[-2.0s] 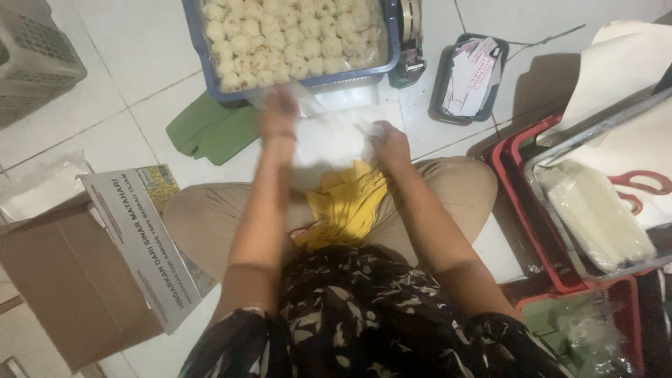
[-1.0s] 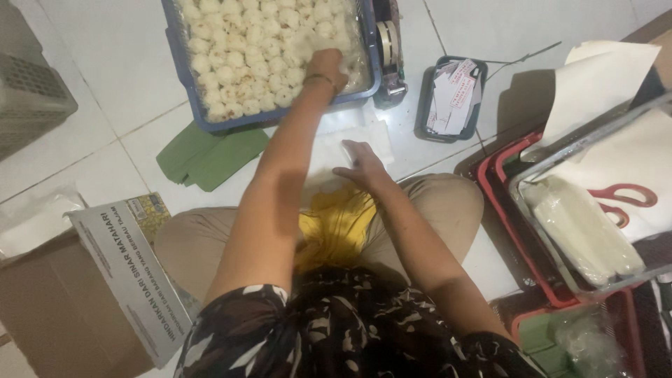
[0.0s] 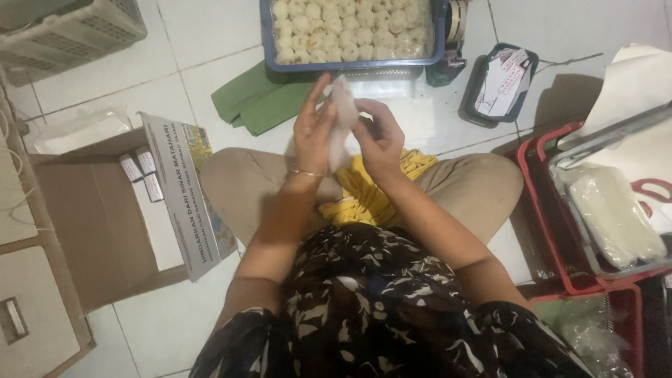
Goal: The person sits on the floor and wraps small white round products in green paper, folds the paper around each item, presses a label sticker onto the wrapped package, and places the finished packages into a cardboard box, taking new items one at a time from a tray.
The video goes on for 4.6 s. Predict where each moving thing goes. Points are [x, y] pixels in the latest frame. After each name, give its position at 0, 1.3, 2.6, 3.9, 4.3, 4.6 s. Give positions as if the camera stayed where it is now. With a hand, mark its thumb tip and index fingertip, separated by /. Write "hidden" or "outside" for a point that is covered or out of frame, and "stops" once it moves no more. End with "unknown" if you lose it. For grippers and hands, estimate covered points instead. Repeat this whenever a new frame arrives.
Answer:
green paper wrapper: [274, 108] [274, 108] [291, 127] [343, 111] [345, 118] [347, 130]
thin translucent plastic sheet: [342, 118] [344, 124] [350, 137] hidden hidden hidden
small white round product: [345, 116] [349, 133] [353, 141] hidden hidden hidden
left hand: [329, 112]/[331, 89] [344, 121]/[346, 115] [268, 109]/[286, 103] [346, 129]/[329, 97] [336, 125]/[326, 89] [342, 128]/[329, 104]
right hand: [356, 125]/[360, 105] [346, 132]/[352, 105] [374, 126]/[370, 116] [349, 128]/[355, 104] [348, 126]/[353, 106] [348, 135]/[357, 117]

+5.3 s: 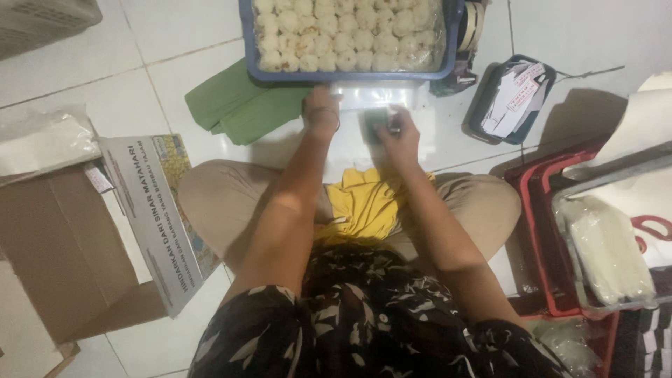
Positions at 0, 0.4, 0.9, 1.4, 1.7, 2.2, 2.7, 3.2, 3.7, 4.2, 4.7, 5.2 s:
green paper wrapper: [375, 124] [386, 109] [339, 130] [340, 146] [340, 145] [326, 151] [330, 157] [331, 152] [315, 161] [319, 163] [355, 157] [356, 155]
clear plastic outer wrapper: [359, 98] [347, 103] [307, 138] [338, 138] [340, 140] [326, 153] [330, 158] [331, 149] [317, 157] [321, 158] [354, 155] [354, 152]
white label with red print: hidden hidden hidden hidden hidden hidden [505, 95] [381, 175] [323, 158] [324, 150] hidden hidden
left hand: [337, 86]/[333, 91] [315, 90]/[312, 89] [285, 139]/[286, 138] [339, 148]/[332, 119] [344, 143]/[339, 119] [330, 145]/[324, 124] [333, 149]/[328, 125] [338, 147]/[328, 119] [325, 157]/[315, 127] [321, 160]/[314, 125] [341, 147]/[343, 140] [336, 145]/[337, 138]
right hand: [371, 117]/[386, 93] [380, 97]/[391, 81] [350, 124]/[359, 117] [355, 144]/[360, 140] [358, 144]/[358, 140] [498, 93]/[509, 91] [500, 92]/[507, 87] [398, 160]/[394, 152] [338, 156]/[338, 147] [328, 183]/[329, 153] [475, 79]/[474, 73] [464, 73]/[463, 69]

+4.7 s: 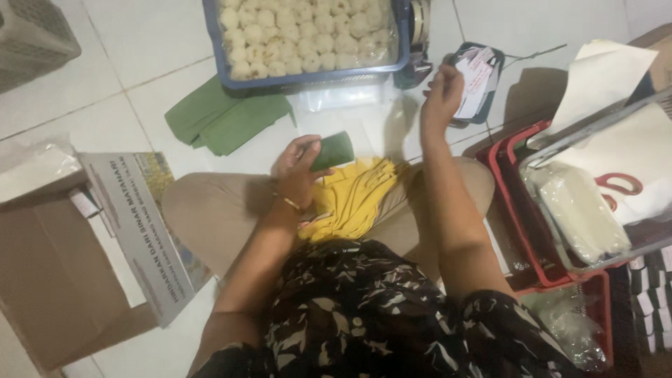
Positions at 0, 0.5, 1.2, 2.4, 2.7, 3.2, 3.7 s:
green paper wrapper: [331, 151] [329, 146] [332, 130] [89, 196] [111, 214] hidden hidden
clear plastic outer wrapper: [331, 151] [329, 146] [332, 130] [89, 196] [111, 214] hidden hidden
white label with red print: hidden hidden [328, 122] [88, 194] [110, 213] hidden hidden
left hand: [316, 144]/[318, 138] [310, 141]/[311, 135] [326, 153]/[320, 147] [104, 198]/[76, 201] [123, 216]/[105, 218] [103, 195]/[68, 205] [335, 134]/[339, 124]
right hand: [433, 69]/[432, 64] [423, 66]/[422, 63] [372, 117]/[372, 106] [273, 145]/[265, 95] [285, 151]/[275, 118] [360, 123]/[359, 100] [390, 118]/[389, 111]

